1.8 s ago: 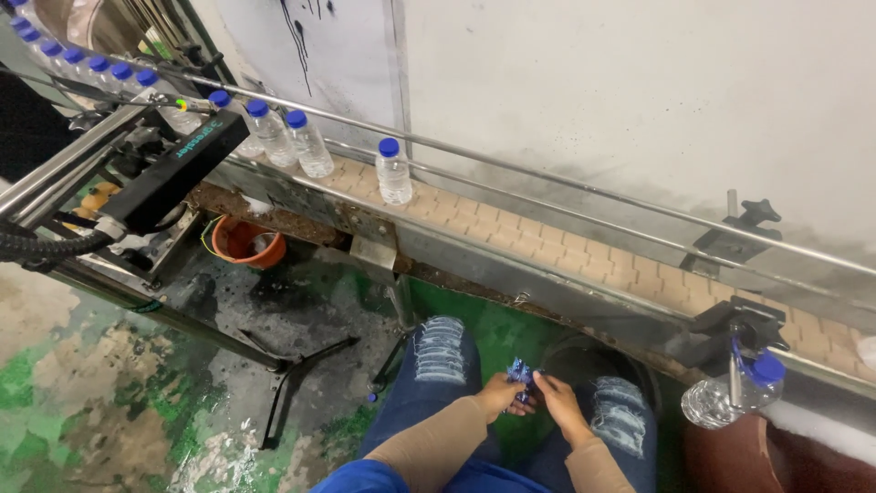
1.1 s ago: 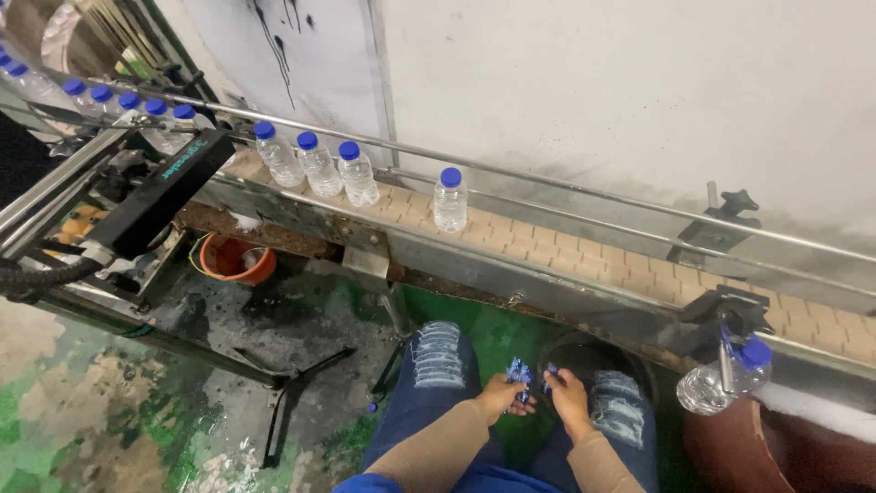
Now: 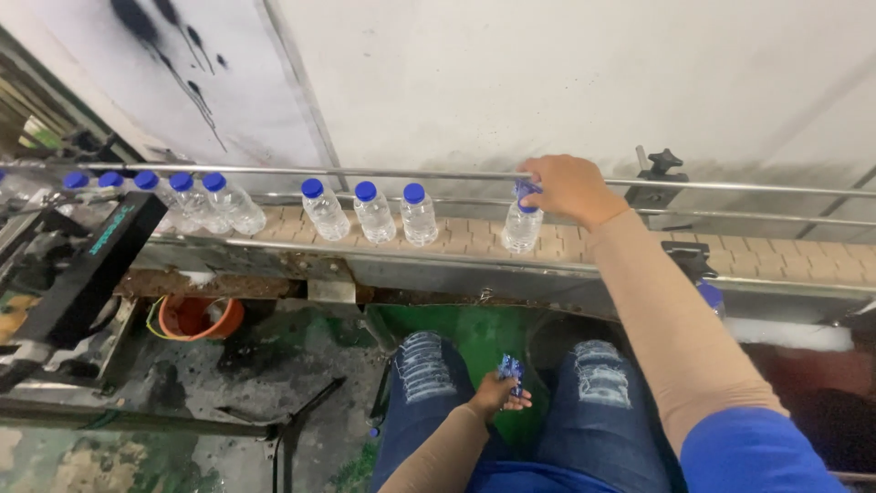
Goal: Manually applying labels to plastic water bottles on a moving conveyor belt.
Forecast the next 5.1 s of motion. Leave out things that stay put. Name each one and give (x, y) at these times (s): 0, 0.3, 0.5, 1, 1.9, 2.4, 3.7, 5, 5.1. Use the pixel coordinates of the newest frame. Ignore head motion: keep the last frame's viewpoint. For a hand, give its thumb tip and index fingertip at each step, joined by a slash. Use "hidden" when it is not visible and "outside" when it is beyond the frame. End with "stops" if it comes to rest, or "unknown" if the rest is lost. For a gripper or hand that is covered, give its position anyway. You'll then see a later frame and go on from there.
small bunch of blue labels: (511, 373) (511, 372) (513, 372) (514, 372) (494, 358) (507, 372) (486, 351) (507, 366) (508, 363)
blue sleeve label: (527, 190) (568, 198) (602, 194) (653, 201) (814, 219) (814, 219) hidden hidden hidden
blue sleeve label: hidden hidden hidden hidden hidden (609, 191) outside stops
left hand: (516, 377)/(519, 376) (515, 376)/(522, 378) (517, 374)/(523, 378) (517, 376)/(522, 377) (506, 352)/(510, 355) (510, 359)/(528, 363) (503, 349)/(507, 344) (517, 361)/(524, 362) (520, 360)/(524, 362)
right hand: (523, 201)/(518, 173) (542, 208)/(544, 176) (570, 209)/(574, 181) (621, 227)/(624, 201) (507, 363)/(511, 351) (593, 204)/(599, 200) (503, 358)/(507, 351) (688, 227)/(694, 180) (671, 212)/(690, 186)

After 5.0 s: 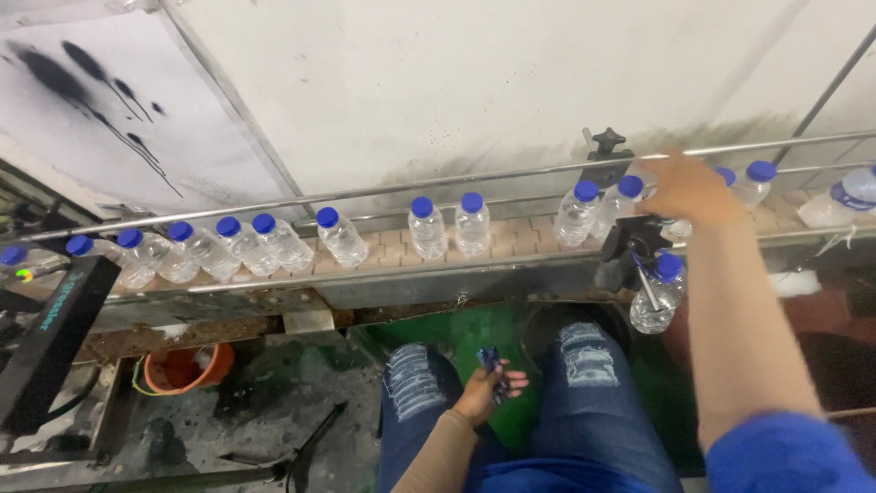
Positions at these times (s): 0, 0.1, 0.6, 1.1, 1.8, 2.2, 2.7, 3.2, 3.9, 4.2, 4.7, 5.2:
small bunch of blue labels: (493, 370) (493, 367) (483, 367) (484, 366) (499, 369) (483, 364) (478, 369) (500, 375) (480, 368) (487, 381) (507, 386) (489, 370)
blue sleeve label: hidden hidden hidden hidden (529, 208) (627, 203) (802, 194) (802, 194) (802, 194) (802, 194) hidden hidden
blue sleeve label: hidden hidden hidden hidden hidden hidden (484, 335) (543, 204) (647, 211) stops
blue sleeve label: hidden hidden hidden hidden hidden hidden hidden hidden hidden (488, 308) (532, 210) (612, 217)
left hand: (502, 363)/(509, 363) (504, 362)/(509, 363) (485, 353)/(504, 360) (481, 354)/(502, 357) (504, 366)/(513, 353) (495, 359)/(500, 363) (477, 352)/(493, 358) (501, 364)/(510, 370) (485, 354)/(496, 364) (478, 353)/(498, 357) (509, 369)/(515, 374) (493, 357)/(492, 361)
right hand: (635, 208)/(633, 161) (613, 198)/(627, 168) (495, 363)/(496, 358) (491, 361)/(494, 358) (541, 217)/(525, 201) (512, 224)/(526, 190) (488, 324)/(484, 328) (550, 216)/(531, 192) (485, 366)/(492, 365) (493, 302)/(490, 307) (546, 223)/(524, 199) (484, 340)/(484, 306)

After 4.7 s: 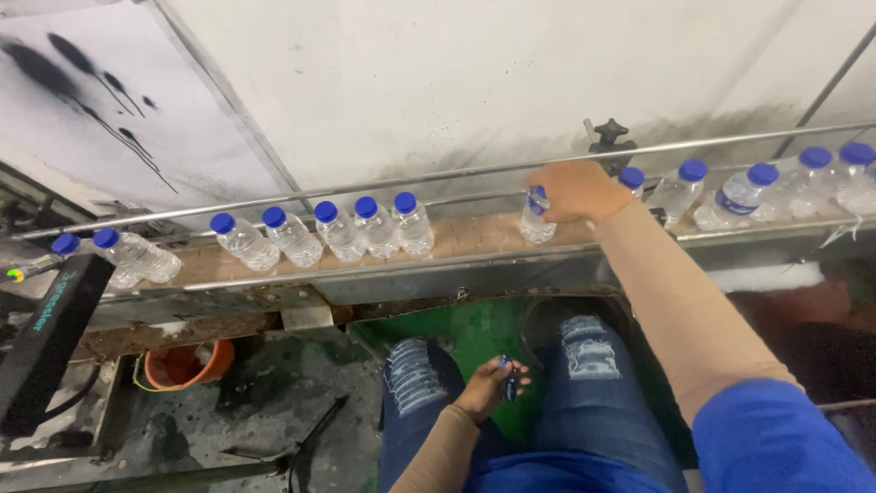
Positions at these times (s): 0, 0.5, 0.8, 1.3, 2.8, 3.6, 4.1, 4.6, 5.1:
small bunch of blue labels: (509, 378) (492, 363) hidden hidden hidden hidden hidden hidden hidden
blue sleeve label: (537, 201) (620, 208) (620, 208) (620, 208) (620, 208) hidden hidden hidden hidden
blue sleeve label: hidden hidden (492, 362) (485, 189) (779, 172) (779, 172) (779, 172) hidden hidden
thick stack of blue labels: hidden hidden hidden hidden hidden hidden (686, 365) (535, 363) (534, 363)
left hand: (511, 362)/(518, 366) (495, 350)/(494, 354) (481, 345)/(486, 353) (501, 353)/(511, 350) (524, 373)/(527, 375) (519, 369)/(523, 370) (530, 367)/(529, 353) (535, 379)/(530, 360) (531, 376)/(529, 357)
right hand: (549, 214)/(526, 190) (486, 333)/(486, 298) (487, 358)/(492, 357) (480, 203)/(484, 201) unknown

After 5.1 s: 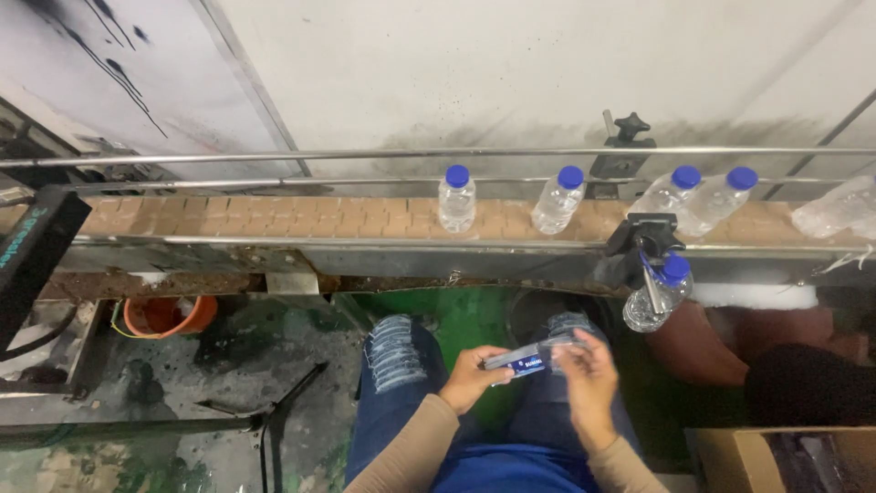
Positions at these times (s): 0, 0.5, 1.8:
thick stack of blue labels: (517, 362) (506, 353) (495, 383)
left hand: (513, 374)/(513, 355) (505, 365)/(501, 340) (515, 370)/(518, 367)
right hand: (561, 352)/(579, 331) (792, 431)/(808, 412) (506, 385)/(500, 371)

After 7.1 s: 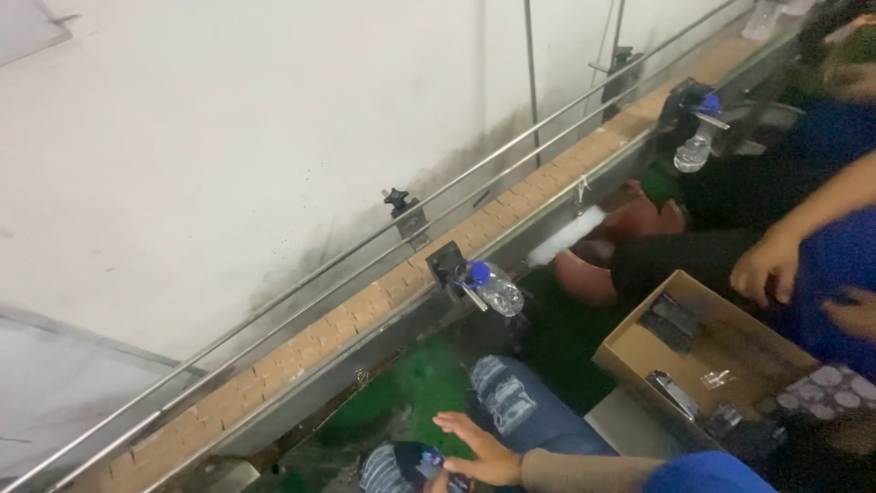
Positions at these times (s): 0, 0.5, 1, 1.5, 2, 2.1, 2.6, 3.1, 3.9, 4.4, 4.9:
blue sleeve label: hidden hidden hidden hidden hidden hidden hidden hidden (462, 416) (442, 437) (449, 444)
right hand: (446, 457)/(433, 419) (449, 437)/(438, 446) (451, 449)/(436, 454) (449, 457)/(438, 442) (446, 457)/(437, 438) (445, 459)/(436, 443) (445, 464)/(438, 444) (448, 460)/(451, 447) (458, 432)/(460, 404) outside/(447, 434) outside/(448, 439)

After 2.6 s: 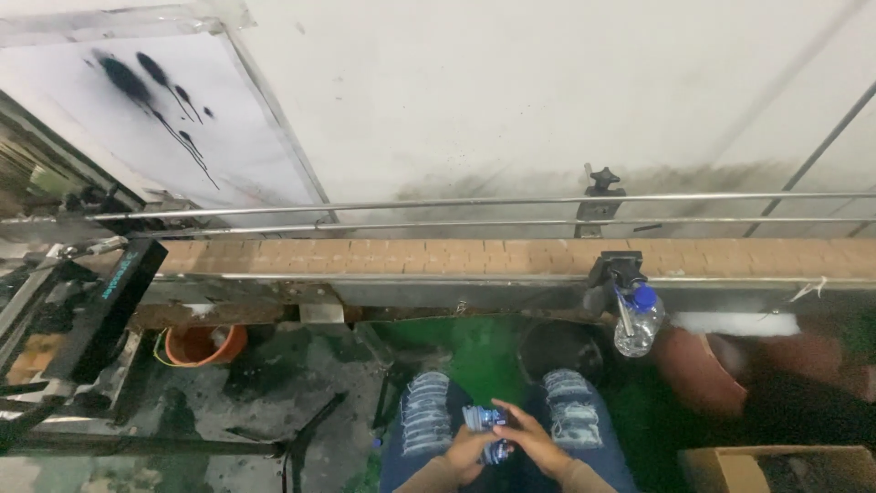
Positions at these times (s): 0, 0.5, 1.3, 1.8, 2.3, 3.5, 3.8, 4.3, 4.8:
blue sleeve label: hidden hidden (519, 397) (495, 400) (497, 409) (491, 408) (497, 410) (501, 418) (499, 356)
left hand: (506, 431)/(507, 417) (499, 412)/(500, 412) (502, 407)/(512, 421) (509, 425)/(515, 420) (506, 425)/(509, 430) (511, 423)/(516, 419) (508, 427)/(513, 422) (502, 427)/(509, 432) (495, 425)/(502, 430)
right hand: (493, 423)/(490, 402) (491, 421)/(496, 413) (510, 407)/(522, 386) (476, 456)/(498, 401) (483, 463)/(497, 405) (479, 463)/(497, 404) (483, 457)/(500, 401) (483, 462)/(497, 402) (498, 360)/(498, 363)

